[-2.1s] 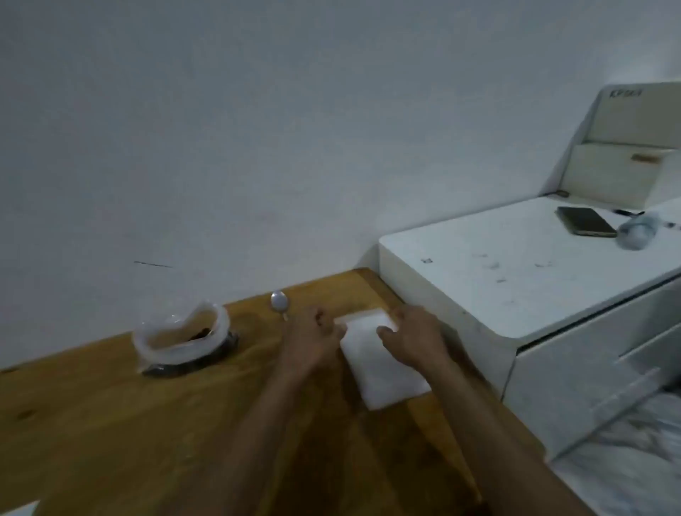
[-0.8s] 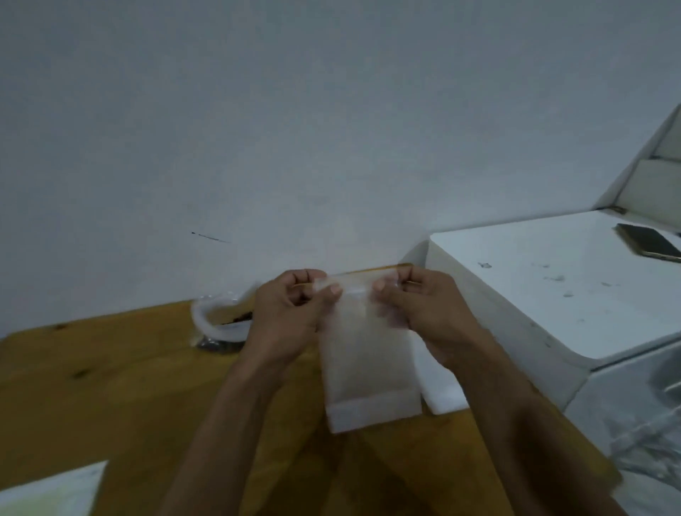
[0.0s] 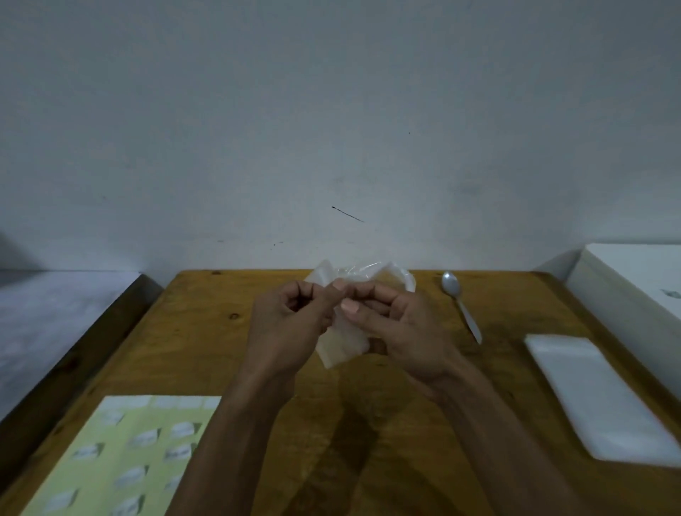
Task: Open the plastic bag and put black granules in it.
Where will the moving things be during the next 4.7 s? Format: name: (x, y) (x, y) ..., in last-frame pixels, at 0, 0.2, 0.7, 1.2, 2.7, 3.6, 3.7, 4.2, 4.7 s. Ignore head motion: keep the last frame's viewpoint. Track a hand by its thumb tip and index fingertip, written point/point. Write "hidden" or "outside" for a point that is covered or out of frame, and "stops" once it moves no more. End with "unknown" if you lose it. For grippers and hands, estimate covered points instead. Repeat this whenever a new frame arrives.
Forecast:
translucent zip plastic bag: (338, 325) (349, 329) (334, 355) (325, 367) (331, 370) (333, 352) stops
metal spoon: (460, 304) (460, 304) (460, 304) (460, 304) (460, 304) (466, 286) (469, 263) (406, 303) (418, 306)
left hand: (346, 282)/(337, 304) (349, 293)/(346, 313) (336, 300)/(339, 336) (314, 340)/(298, 361) (359, 391)/(340, 326) (374, 357)/(337, 296) (373, 355)/(336, 294) (369, 356)/(332, 293) (375, 363)/(336, 294)
right hand: (346, 308)/(335, 295) (355, 309)/(340, 298) (343, 319)/(335, 329) (332, 350)/(340, 333) (360, 337)/(354, 318) (483, 288)/(480, 298) (482, 262)/(481, 269) (412, 291)/(411, 298) (433, 288)/(422, 298)

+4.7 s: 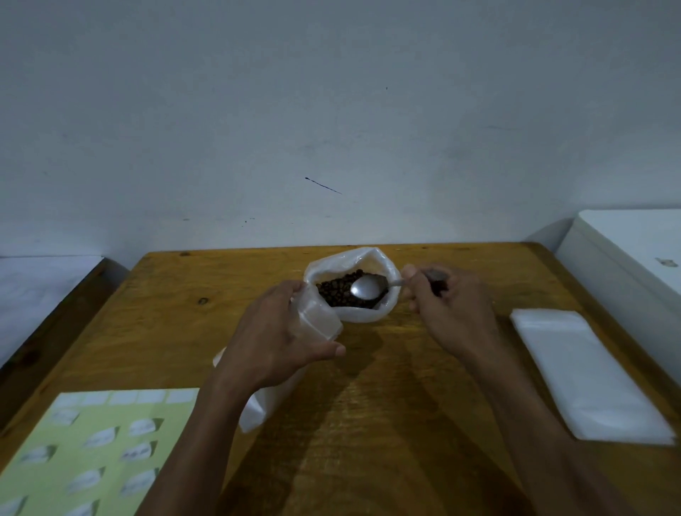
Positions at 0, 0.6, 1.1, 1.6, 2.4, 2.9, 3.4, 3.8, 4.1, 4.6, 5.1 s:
translucent zip plastic bag: (298, 340) (297, 342) (296, 335) (287, 331) (295, 333) (301, 335) (302, 332) (299, 330) (298, 331) (307, 331) (306, 319)
metal spoon: (396, 284) (393, 298) (391, 277) (387, 280) (392, 297) (388, 309) (397, 290) (383, 305) (395, 298) (394, 297) (392, 293)
left hand: (347, 349)/(307, 274) (344, 346)/(304, 274) (340, 339)/(304, 278) (332, 329)/(295, 274) (341, 335)/(307, 276) (354, 341)/(312, 274) (349, 338)/(311, 266) (348, 335)/(308, 264) (346, 336)/(308, 265) (361, 336)/(317, 271) (352, 310)/(303, 254)
right hand: (410, 265)/(400, 276) (409, 287)/(399, 291) (421, 261)/(404, 270) (403, 272)/(390, 286) (419, 291)/(404, 293) (422, 304)/(401, 302) (424, 290)/(408, 284) (398, 299)/(387, 298) (418, 293)/(404, 293) (435, 299)/(414, 295) (409, 282)/(400, 285)

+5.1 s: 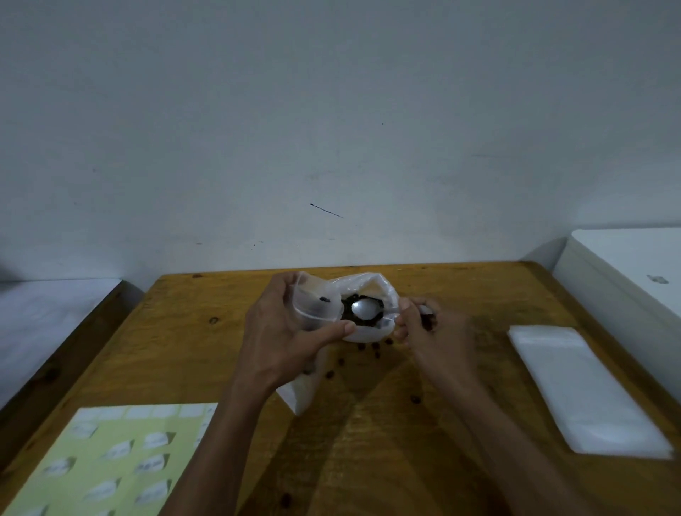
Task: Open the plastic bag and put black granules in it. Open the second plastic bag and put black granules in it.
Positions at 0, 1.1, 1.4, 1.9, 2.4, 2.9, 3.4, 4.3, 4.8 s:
translucent zip plastic bag: (311, 335) (302, 343) (303, 350) (312, 350) (305, 359) (195, 499) (273, 457) (253, 435) (253, 435)
translucent zip plastic bag: hidden hidden hidden hidden hidden hidden hidden (600, 399) (579, 393)
metal spoon: (392, 311) hidden hidden hidden hidden (393, 329) stops
left hand: (353, 326)/(308, 275) (266, 298)/(271, 306) (276, 312)/(287, 309) (295, 313)/(302, 311) (268, 317)/(280, 329) (187, 407)/(189, 432) (250, 390)/(228, 421) (420, 332)/(405, 317) (549, 351)/(513, 337)
right hand: (406, 300)/(399, 303) (297, 309)/(305, 298) (296, 314)/(303, 306) (321, 312)/(321, 314) (327, 313)/(328, 328) (241, 420)/(222, 430) (291, 392)/(300, 412) (449, 326)/(450, 315) (551, 345)/(589, 336)

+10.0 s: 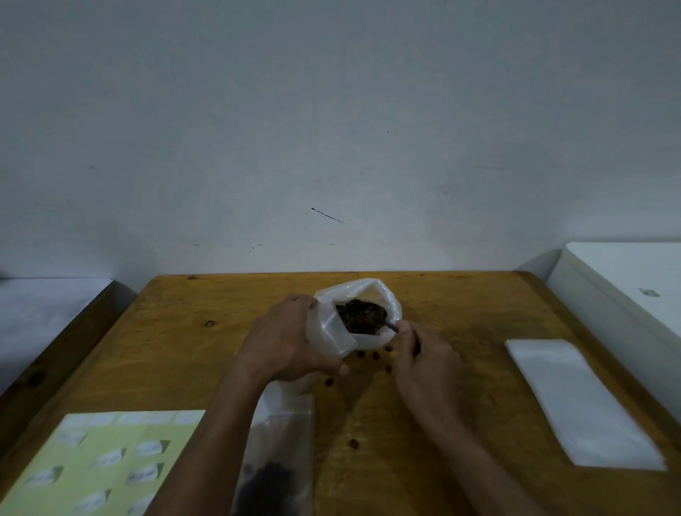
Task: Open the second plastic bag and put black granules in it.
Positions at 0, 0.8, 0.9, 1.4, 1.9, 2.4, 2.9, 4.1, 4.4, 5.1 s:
translucent zip plastic bag: (315, 346) (308, 343) (311, 342) (312, 345) (309, 345) (309, 344) (306, 345) (287, 335) (287, 327) (306, 350)
metal spoon: (389, 326) (398, 303) (384, 305) (391, 325) (402, 320) (385, 298) (381, 332) (377, 323) hidden hidden
left hand: (351, 368)/(318, 294) (349, 357)/(314, 293) (352, 352)/(317, 291) (352, 358)/(313, 296) (349, 358)/(311, 296) (350, 352)/(311, 293) (345, 357)/(308, 296) (332, 327)/(270, 282) (328, 317)/(266, 272) (286, 297)/(292, 298)
right hand: (403, 323)/(390, 331) (434, 293)/(420, 298) (413, 288)/(399, 302) (405, 318)/(396, 329) (431, 311)/(419, 316) (422, 290)/(402, 300) (397, 324)/(386, 321) (393, 310)/(393, 312) (315, 295)/(318, 286) (321, 303)/(326, 283)

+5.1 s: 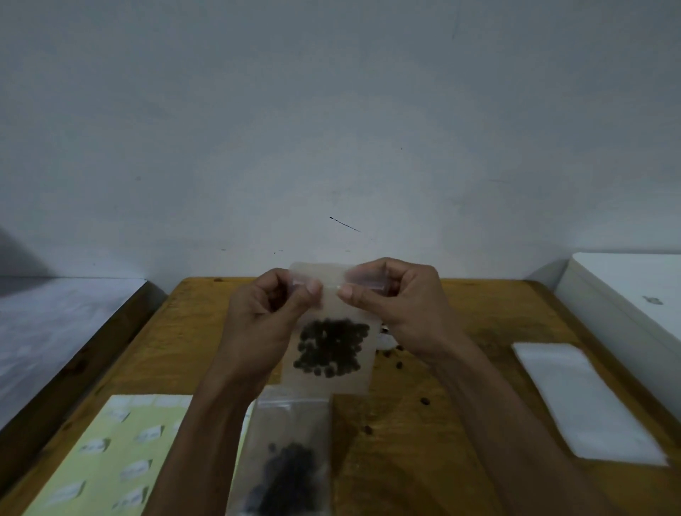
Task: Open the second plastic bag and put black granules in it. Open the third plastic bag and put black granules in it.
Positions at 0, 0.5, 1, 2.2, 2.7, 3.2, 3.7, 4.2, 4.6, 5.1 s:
translucent zip plastic bag: (331, 332) (345, 363) (375, 444) (372, 453) stops
translucent zip plastic bag: hidden hidden hidden (600, 406) (579, 403) (607, 398) (467, 379) (343, 301) (342, 306) (364, 302)
left hand: (315, 288)/(318, 290) (336, 305)/(339, 308) (351, 364)/(354, 375) (409, 340)/(384, 332) (554, 376)/(522, 353) (566, 361)/(522, 327) (451, 319)/(450, 338) (349, 273)/(343, 306) (343, 275)/(345, 307) (338, 291)/(336, 320)
right hand: (344, 293)/(348, 279) (350, 316)/(361, 295) (392, 368)/(389, 352) (445, 345)/(451, 324) (564, 377)/(608, 379) (611, 352)/(617, 357) (484, 322)/(483, 312) (354, 295)/(344, 286) (349, 297)/(340, 300) (382, 287)/(385, 294)

